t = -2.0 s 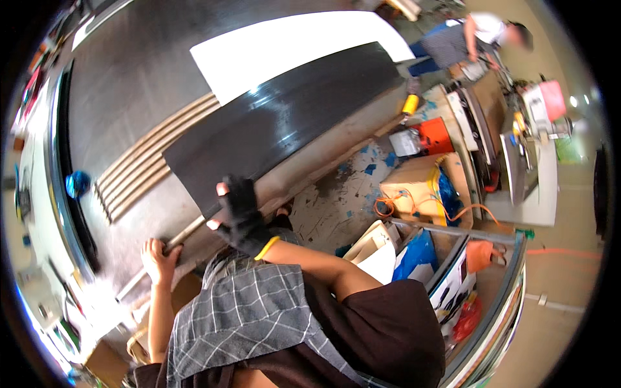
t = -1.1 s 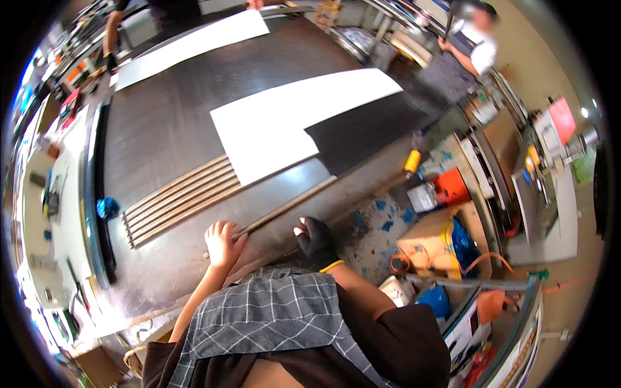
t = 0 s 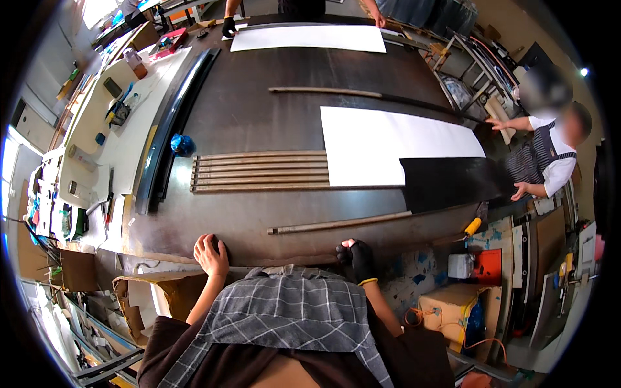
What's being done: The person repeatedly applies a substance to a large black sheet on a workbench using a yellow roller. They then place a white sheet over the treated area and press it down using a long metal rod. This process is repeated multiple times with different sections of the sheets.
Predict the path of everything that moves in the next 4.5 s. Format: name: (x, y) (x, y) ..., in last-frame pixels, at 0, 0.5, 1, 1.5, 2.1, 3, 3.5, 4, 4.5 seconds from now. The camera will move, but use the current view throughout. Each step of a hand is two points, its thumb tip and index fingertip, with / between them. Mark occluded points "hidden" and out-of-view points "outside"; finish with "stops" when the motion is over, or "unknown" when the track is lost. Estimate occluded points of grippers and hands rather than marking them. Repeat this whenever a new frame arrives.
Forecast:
long metal rod: (306, 187) (306, 187) (306, 187) (306, 187) (348, 191) (289, 215) stops
white backing sheet: (388, 139) (388, 139) (388, 139) (388, 139) (437, 154) (399, 166) (377, 174) stops
left hand: (220, 243)/(211, 236) (255, 234)/(247, 224) (350, 199)/(348, 175) (337, 199)/(325, 178) (304, 189)/(283, 192) (287, 216)/(282, 202) (280, 224)/(272, 213) stops
right hand: (351, 241)/(345, 246) (338, 255)/(337, 257) (355, 185)/(372, 167) (432, 178)/(449, 173) (485, 184)/(481, 184) (410, 200)/(424, 181) (311, 219)/(319, 205) (312, 211)/(317, 206) (309, 209)/(314, 207)

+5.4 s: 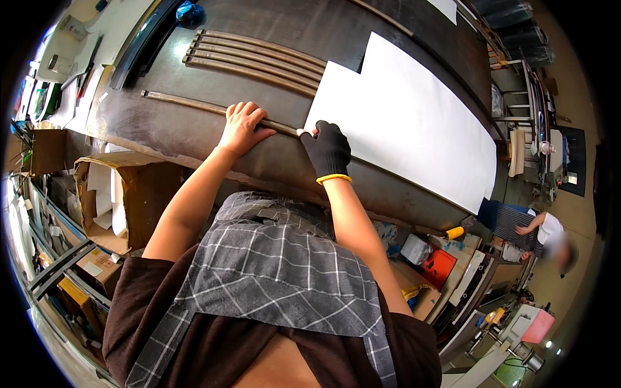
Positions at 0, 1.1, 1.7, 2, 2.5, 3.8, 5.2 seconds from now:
yellow-handled heating iron: (456, 232) (456, 232) (456, 232) (456, 232) (456, 232) (247, 158) (429, 215)
long metal rod: (281, 128) (284, 130) (251, 130) (251, 130) (251, 130) (217, 116) (193, 122)
white backing sheet: (403, 133) (411, 135) (436, 179) (443, 175) (478, 185) hidden hidden
left hand: (271, 132)/(264, 118) (264, 132)/(256, 118) (372, 163)/(370, 150) (437, 187)/(432, 184) (448, 193)/(445, 189) (201, 121)/(199, 110) (174, 126)/(173, 113)
right hand: (312, 133)/(319, 135) (359, 130)/(364, 133) (401, 212)/(432, 195) (456, 199)/(451, 198) (440, 218)/(441, 209) (251, 178)/(265, 164) (420, 222)/(419, 221)

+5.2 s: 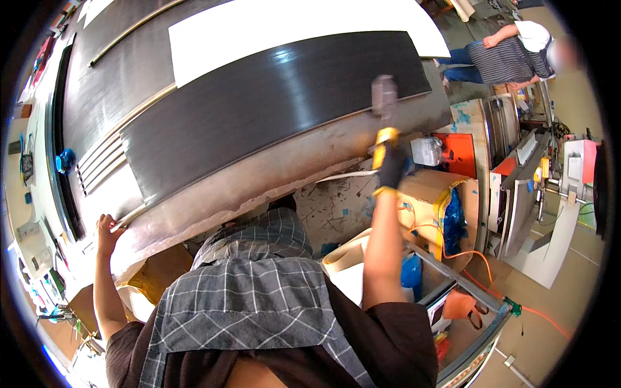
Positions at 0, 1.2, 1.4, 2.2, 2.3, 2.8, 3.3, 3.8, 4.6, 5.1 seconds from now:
yellow-handled heating iron: (386, 126) (434, 113) (280, 168) (438, 107) (443, 114) (439, 125) stops
long metal rod: (136, 212) (137, 212) (141, 212) (131, 220) (132, 216) (137, 217) (132, 214) (194, 173) (269, 140) (269, 140)
glossy black sheet: (277, 102) (277, 102) (277, 102) (277, 102) (277, 102) (277, 102) (277, 102) (318, 79) (408, 57) (408, 57)
left hand: (121, 231)/(113, 226) (124, 232)/(113, 223) (129, 233)/(117, 223) (121, 238)/(109, 227) (122, 236)/(111, 224) (126, 235)/(113, 226) (133, 222)/(121, 218) (177, 193)/(162, 188) (176, 192)/(170, 197) (180, 204)/(174, 210)
right hand: (385, 139)/(386, 138) (440, 116)/(430, 118) (293, 182)/(291, 169) (435, 108)/(430, 117) (439, 115)/(440, 122) (370, 97)/(388, 80) (138, 235)/(132, 193) (211, 205)/(226, 178) (330, 146)/(319, 152) (332, 148)/(322, 153)

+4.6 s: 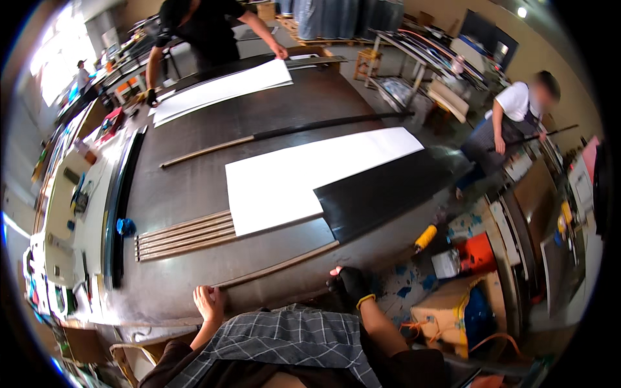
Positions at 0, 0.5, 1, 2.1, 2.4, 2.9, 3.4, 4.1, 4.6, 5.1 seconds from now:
long metal rod: (218, 241) (218, 241) (218, 241) (218, 241) (218, 241) (218, 241) (256, 231) (228, 259) (214, 270) (214, 268)
white backing sheet: (310, 170) (310, 170) (310, 170) (310, 170) (310, 170) (310, 170) (344, 175) (313, 207) (285, 211) (285, 211)
left hand: (216, 289)/(211, 292) (218, 299)/(212, 302) (216, 299)/(211, 303) (252, 240)/(245, 242) (261, 226)/(251, 226) (242, 234)/(222, 240) (233, 238)/(212, 245) (233, 270)/(217, 270) (221, 276)/(210, 269) (222, 274)/(211, 268)
right hand: (339, 268)/(332, 273) (342, 269)/(335, 274) (341, 270)/(334, 275) (282, 243)/(286, 239) (260, 226)/(271, 203) (370, 183)/(390, 172) (433, 178)/(433, 180) (422, 180)/(432, 174) (229, 285)/(226, 258) (239, 260)/(246, 257)

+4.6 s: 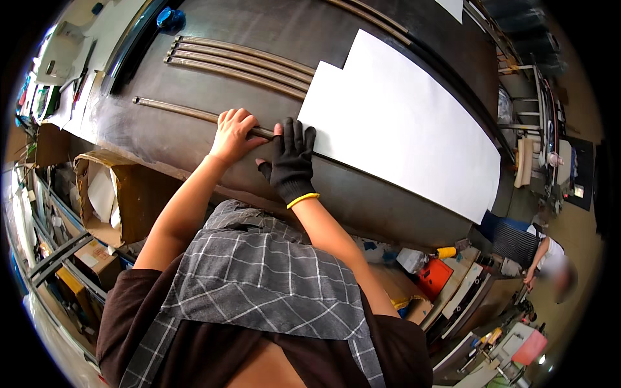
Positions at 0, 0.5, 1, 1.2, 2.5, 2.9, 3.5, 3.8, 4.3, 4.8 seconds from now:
yellow-handled heating iron: (447, 252) (447, 252) (447, 252) (447, 252) (447, 252) (447, 252) (447, 252) (447, 252) (447, 252) (425, 263)
long metal rod: (262, 132) (270, 136) (268, 138) (268, 138) (262, 138) (238, 145) (249, 156) stops
white backing sheet: (398, 141) (398, 141) (398, 141) (398, 142) (399, 141) (434, 164) (455, 203) (491, 234) (473, 162) (22, 215)
right hand: (267, 159)/(287, 129) (301, 141)/(310, 142) (296, 141)/(309, 141) (305, 141)/(314, 143) (297, 141)/(305, 140) (453, 221)/(453, 224) (375, 204)/(407, 189) (499, 282)/(502, 268) (430, 219)/(433, 212) (404, 221)/(412, 221)

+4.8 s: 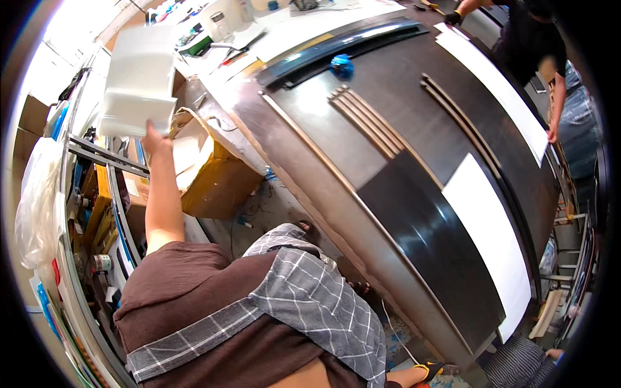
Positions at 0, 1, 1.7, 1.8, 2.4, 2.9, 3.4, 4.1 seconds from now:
yellow-handled heating iron: (433, 369) (379, 238) (429, 313) (400, 266) (457, 364) (378, 223) (458, 362) (430, 311)
long metal rod: (340, 178) (327, 167) (307, 155) (313, 157) (311, 152) (311, 144) (309, 155) (306, 156)
left hand: (150, 117)/(149, 120) (308, 150)/(310, 141) (291, 144)/(294, 134) (296, 146)/(299, 136) (296, 141)/(301, 131) (301, 145)/(306, 133) (293, 147)/(299, 132) (287, 148)/(294, 134)
right hand: (432, 328)/(439, 331) (355, 245)/(371, 245) (418, 322)/(419, 318) (368, 270)/(384, 265) (458, 365)/(454, 363) (338, 220)/(356, 214) (461, 366)/(458, 361) (408, 314)/(414, 313)

